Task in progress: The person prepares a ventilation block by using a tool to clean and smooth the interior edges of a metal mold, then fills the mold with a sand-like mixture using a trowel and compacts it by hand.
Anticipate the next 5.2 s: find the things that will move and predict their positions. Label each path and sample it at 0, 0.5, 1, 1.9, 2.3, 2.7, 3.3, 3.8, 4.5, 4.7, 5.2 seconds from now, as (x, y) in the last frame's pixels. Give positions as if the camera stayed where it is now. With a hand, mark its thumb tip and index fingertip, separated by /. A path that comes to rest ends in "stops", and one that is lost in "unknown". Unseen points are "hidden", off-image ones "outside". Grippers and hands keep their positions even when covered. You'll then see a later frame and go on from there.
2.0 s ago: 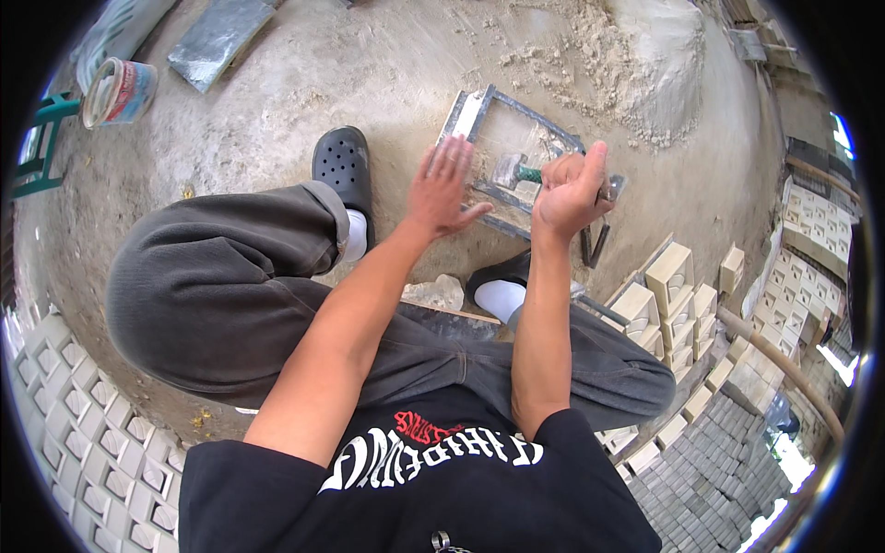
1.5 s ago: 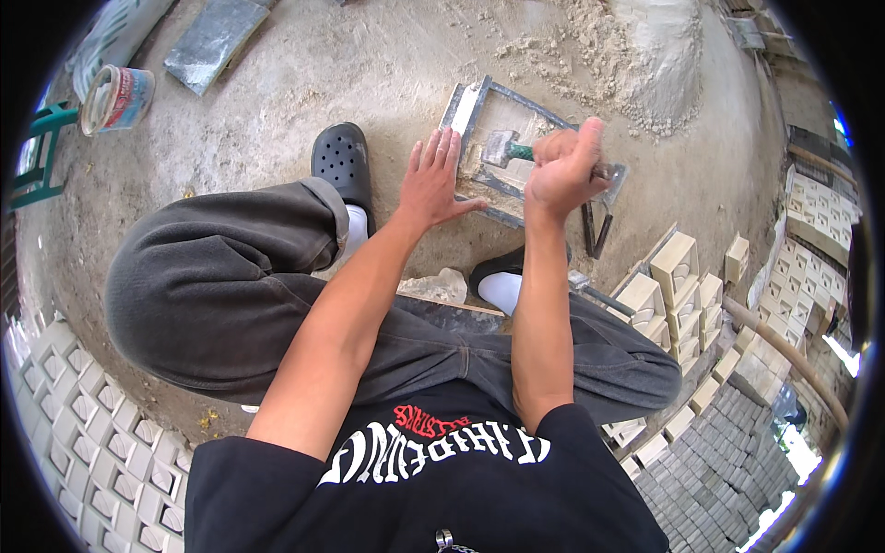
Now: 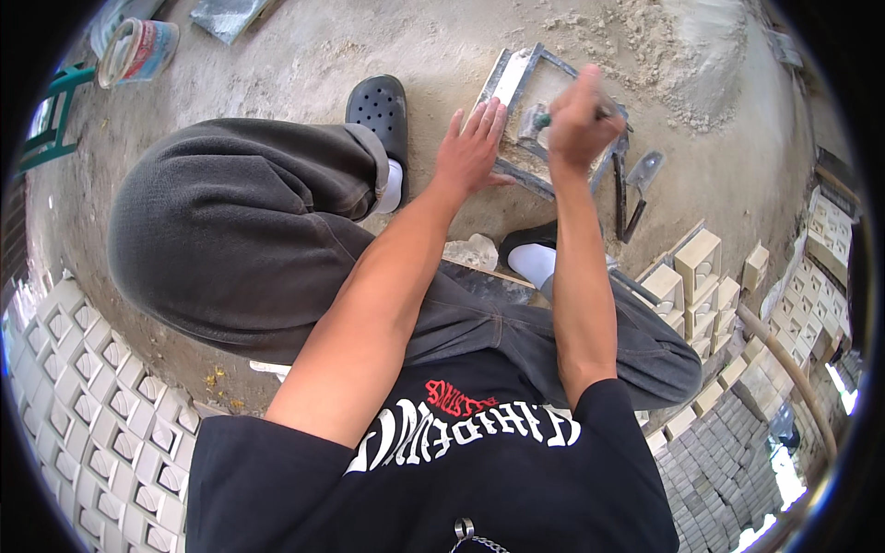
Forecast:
green-handled tamping hammer: (545, 120) (552, 125) (571, 133) (552, 153) (556, 157) (557, 155) (548, 154) (545, 149) (550, 158) (557, 154) (554, 127)
left hand: (515, 186)/(503, 109) (513, 185)/(492, 106) (509, 187)/(493, 109) (493, 187)/(485, 108) (490, 185)/(486, 111) (480, 177)/(487, 110) (482, 161)/(497, 103) (479, 161)/(502, 107) (475, 159)/(492, 98) (472, 167)/(490, 102) (475, 167)/(492, 103)
right hand: (595, 77)/(564, 117) (625, 99)/(582, 131) (633, 111)/(591, 139) (611, 135)/(573, 164) (608, 135)/(568, 163) (614, 138)/(570, 164) (608, 137)/(573, 170) (597, 131)/(564, 161) (599, 145)/(562, 168) (601, 140)/(567, 165) (604, 85)/(569, 111)

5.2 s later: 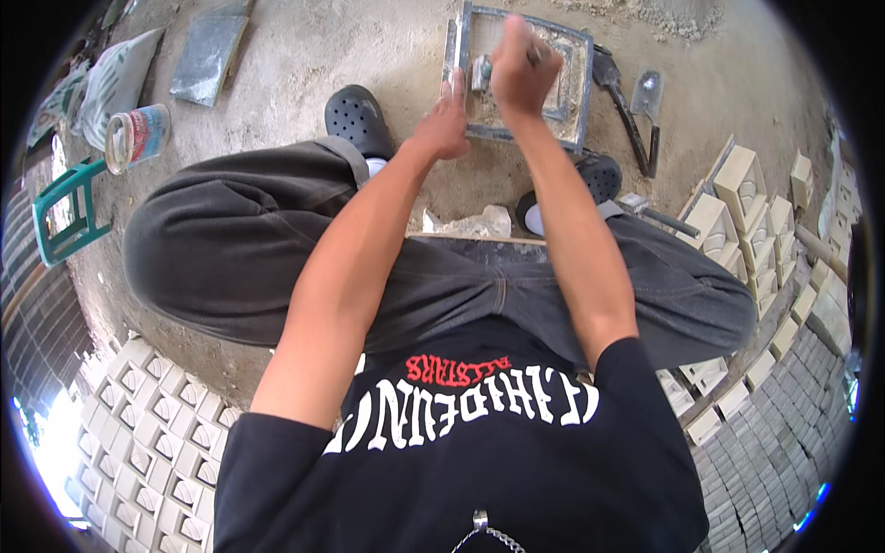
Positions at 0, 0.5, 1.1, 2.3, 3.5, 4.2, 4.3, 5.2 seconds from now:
green-handled tamping hammer: (488, 75) (495, 75) (520, 100) (558, 128) (547, 123) (588, 133) stops
left hand: (462, 142)/(453, 76) (468, 142)/(456, 73) (479, 147)/(458, 71) (502, 137)/(501, 63) (491, 146)/(489, 76) (507, 160)/(523, 107) (505, 158)/(519, 104) (543, 157)/(529, 79)
right hand: (515, 12)/(497, 53) (544, 28)/(530, 74) (561, 55)/(538, 93) (601, 85)/(594, 130) (585, 76)/(573, 120) (638, 102)/(625, 141) (619, 99)/(609, 140) (632, 99)/(617, 136)

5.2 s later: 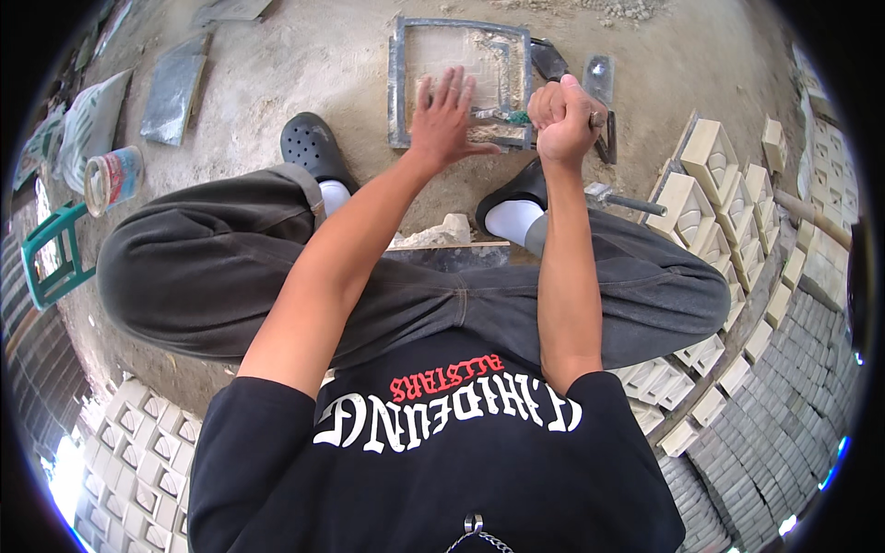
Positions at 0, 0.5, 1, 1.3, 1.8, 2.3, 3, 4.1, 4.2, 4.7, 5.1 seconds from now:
green-handled tamping hammer: (520, 119) (511, 127) (517, 122) (513, 119) (508, 116) (494, 113) (448, 121) (440, 122) (434, 128) (438, 116) (488, 119)
left hand: (495, 155)/(471, 81) (492, 148)/(471, 74) (495, 147)/(473, 72) (495, 150)/(473, 73) (498, 148)/(469, 70) (483, 144)/(457, 73) (440, 136)/(409, 66) (444, 141)/(414, 68) (439, 140)/(407, 67) (442, 145)/(414, 66) (470, 134)/(447, 60)
right hand: (564, 78)/(555, 120) (537, 80)/(536, 122) (539, 84)/(538, 125) (534, 80)/(535, 120) (534, 81)/(534, 120) (514, 75)/(514, 115) (466, 66)/(469, 106) (453, 73)/(458, 113) (445, 72)/(450, 112) (462, 65)/(467, 105) (509, 65)/(512, 106)

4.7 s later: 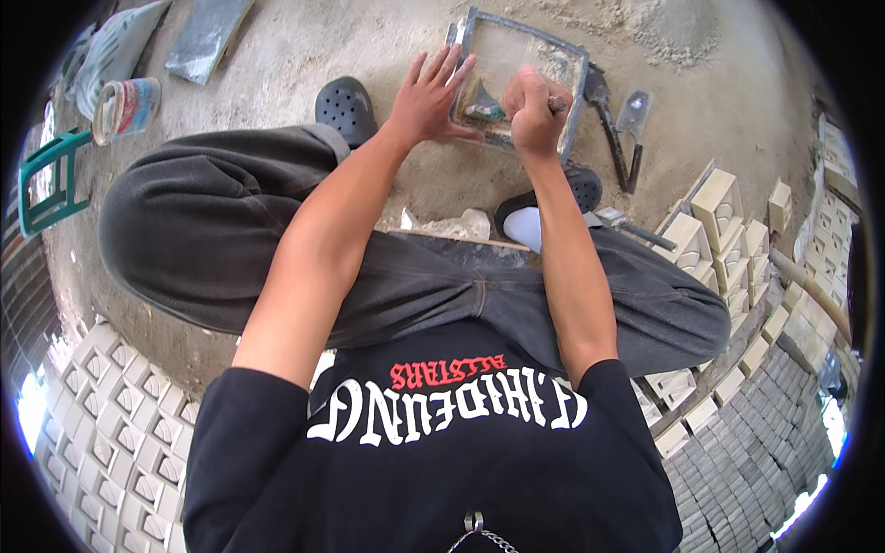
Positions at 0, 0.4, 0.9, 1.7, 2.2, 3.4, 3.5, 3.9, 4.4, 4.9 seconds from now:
green-handled tamping hammer: (498, 112) (543, 126) (569, 134) (626, 141) (631, 153) (603, 129) (609, 122) (598, 102) (600, 109) (621, 108)
left hand: (479, 140)/(471, 58) (507, 136)/(503, 60) (525, 152)/(537, 80) (538, 155)/(552, 86) (550, 172)/(559, 105) (558, 156)/(548, 84) (560, 156)/(548, 83) (562, 155)/(548, 84) (562, 151)/(551, 83) (571, 145)/(561, 65)
right hand: (534, 70)/(528, 108) (576, 82)/(568, 120) (608, 104)/(594, 137) (684, 135)/(655, 159) (688, 149)/(660, 168) (640, 115)/(627, 146) (647, 114)/(631, 145) (633, 82)/(623, 115) (629, 84)/(618, 116) (661, 90)/(646, 121)

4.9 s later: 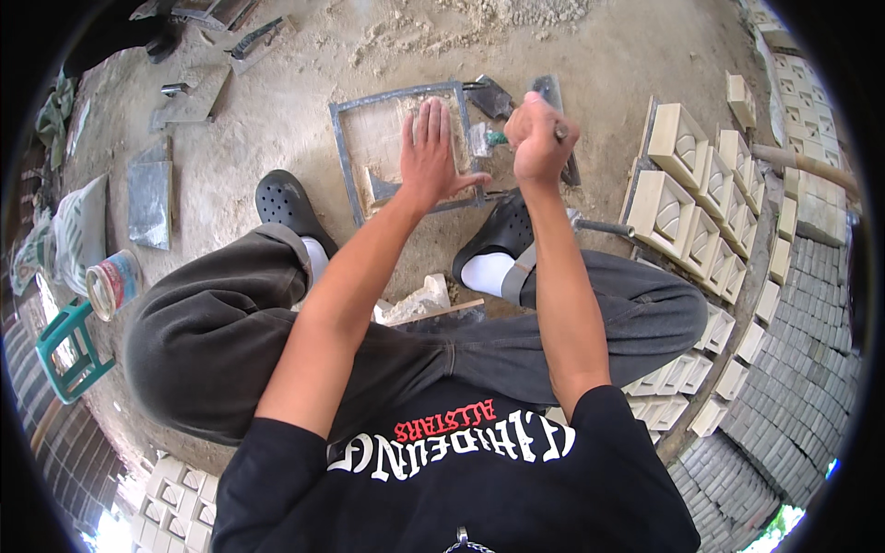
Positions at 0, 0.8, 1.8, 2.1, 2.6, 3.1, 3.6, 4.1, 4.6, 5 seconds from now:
green-handled tamping hammer: (498, 138) (508, 137) (469, 116) (467, 102) (456, 93) (458, 101) (459, 112) (448, 85) (443, 85) (441, 81)
left hand: (490, 180)/(444, 106) (498, 178)/(452, 126) (479, 185)/(437, 128) (482, 170)/(441, 109) (480, 160)/(430, 105) (474, 156)/(423, 103) (391, 158)/(338, 139) (375, 161)/(342, 140) stops
right hand: (530, 92)/(530, 136) (550, 99)/(545, 144) (484, 65)/(486, 104) (482, 47)/(485, 87) (470, 42)/(479, 81) (473, 53)/(476, 86) (473, 58)/(486, 99) (454, 33)/(472, 74) outside/(487, 50) (466, 19)/(472, 61)

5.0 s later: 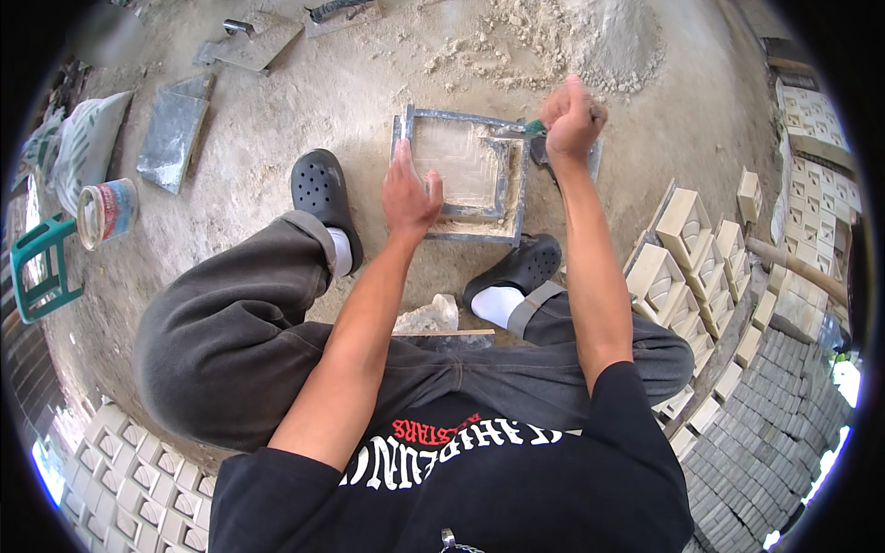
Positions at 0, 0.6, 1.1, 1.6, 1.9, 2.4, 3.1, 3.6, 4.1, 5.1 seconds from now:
green-handled tamping hammer: (534, 127) (530, 121) (550, 139) (658, 206) (635, 232) (573, 241) (551, 227) stops
flat square-bladed trowel: (595, 166) (595, 166) (595, 166) (595, 166) (595, 166) (595, 166) (595, 166) (600, 180) (529, 31) (521, 8)
left hand: (433, 172)/(405, 140) (435, 171)/(405, 138) (436, 172)/(408, 137) (524, 192)/(507, 138) (527, 214)/(509, 160) (477, 169)/(448, 123) (490, 236)/(500, 181) (451, 179)/(427, 131) (459, 193)/(435, 143) (460, 190)/(433, 139)
right hand: (577, 82)/(568, 121) (554, 78)/(539, 116) (572, 94)/(556, 129) (686, 181)/(660, 202) (655, 206)/(628, 217) (583, 260)/(574, 257) (566, 240)/(545, 241) (581, 197)/(591, 203) (523, 62)/(525, 52) (527, 37)/(531, 25)

